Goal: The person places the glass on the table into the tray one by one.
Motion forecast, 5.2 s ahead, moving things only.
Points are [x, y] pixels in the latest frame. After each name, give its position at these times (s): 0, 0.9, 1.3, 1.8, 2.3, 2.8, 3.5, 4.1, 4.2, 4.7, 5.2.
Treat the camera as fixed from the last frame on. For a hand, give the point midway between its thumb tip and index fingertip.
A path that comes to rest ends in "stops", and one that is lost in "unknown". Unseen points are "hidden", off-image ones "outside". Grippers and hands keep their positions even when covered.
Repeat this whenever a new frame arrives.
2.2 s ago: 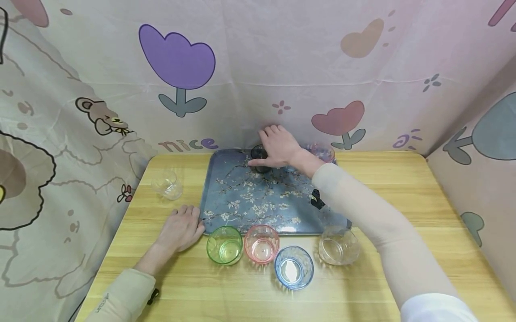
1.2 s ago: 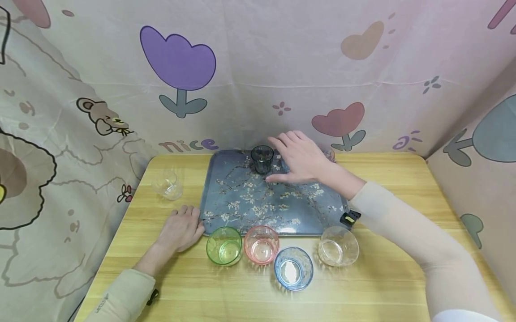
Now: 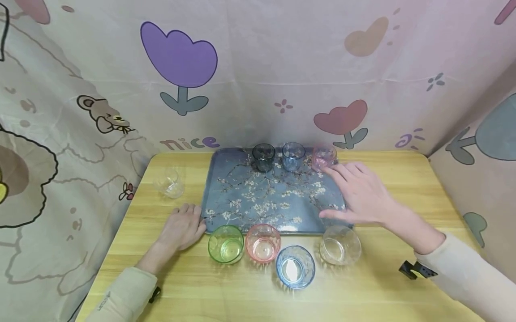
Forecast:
clear wide glass: [340, 246] [340, 246] [340, 246] [340, 246] [339, 246] [339, 246] [339, 242] [338, 231] [338, 228] [336, 210] [331, 199]
right hand: [318, 191] [326, 233] [326, 244] [327, 247] [329, 247] [329, 250] [330, 243] [328, 231] [328, 228] [327, 208] [325, 199]

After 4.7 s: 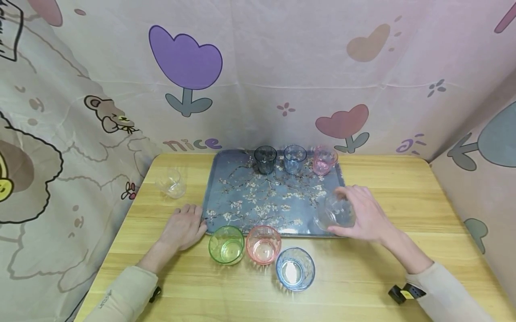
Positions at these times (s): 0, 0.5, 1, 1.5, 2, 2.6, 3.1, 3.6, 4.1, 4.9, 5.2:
clear wide glass: [336, 212] [332, 202] [329, 196] stops
right hand: [327, 211] [325, 201] [323, 194] [324, 194] [324, 195] [324, 195] [325, 193] [330, 191] [332, 192] [325, 213] [313, 229]

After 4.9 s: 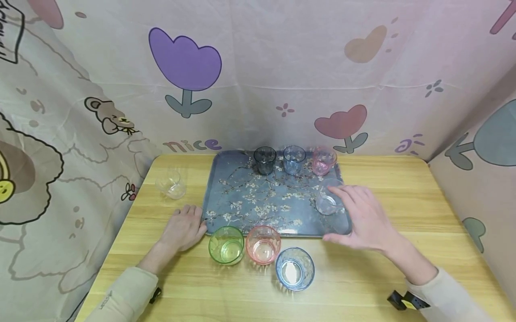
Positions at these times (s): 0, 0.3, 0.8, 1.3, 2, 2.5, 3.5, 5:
blue wide glass: [295, 269] [295, 269] [295, 269] [295, 269] [295, 269] [295, 268] [301, 260] [304, 211]
right hand: [324, 212] [312, 229] [300, 253] [290, 268] [285, 274] [284, 275] [291, 264] [297, 211]

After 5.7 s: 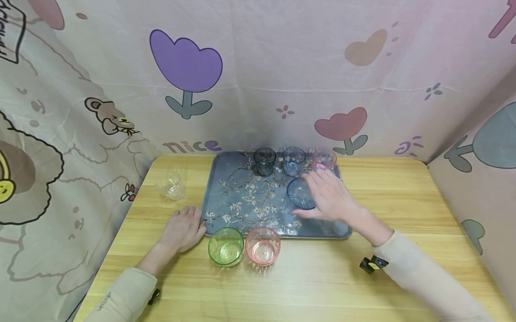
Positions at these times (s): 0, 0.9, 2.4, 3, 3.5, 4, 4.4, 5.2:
right hand: [294, 194] [293, 195] [295, 199] [291, 195] [292, 192] [294, 197] [282, 219] [265, 242]

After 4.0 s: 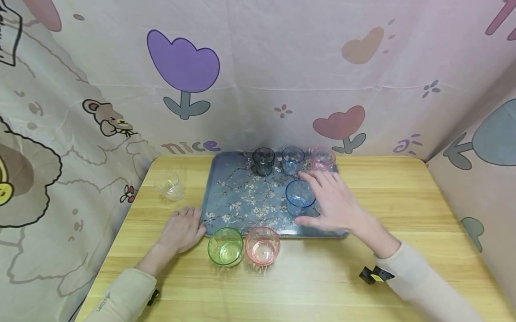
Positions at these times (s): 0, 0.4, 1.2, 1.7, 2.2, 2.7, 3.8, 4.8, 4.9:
right hand: [293, 196] [282, 219] [265, 242] [256, 248] [252, 250] [250, 252] [251, 253] [256, 241] [257, 239]

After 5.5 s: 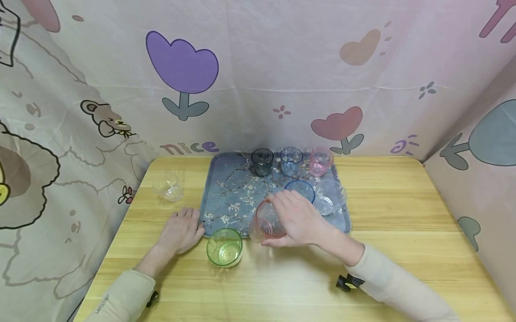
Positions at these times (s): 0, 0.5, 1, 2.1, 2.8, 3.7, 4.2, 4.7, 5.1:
salmon-pink wide glass: [269, 221] [267, 209] [264, 203] [262, 200] stops
right hand: [259, 222] [256, 210] [254, 203] [254, 202] [254, 200] [251, 197] [258, 190] [272, 185] [291, 176]

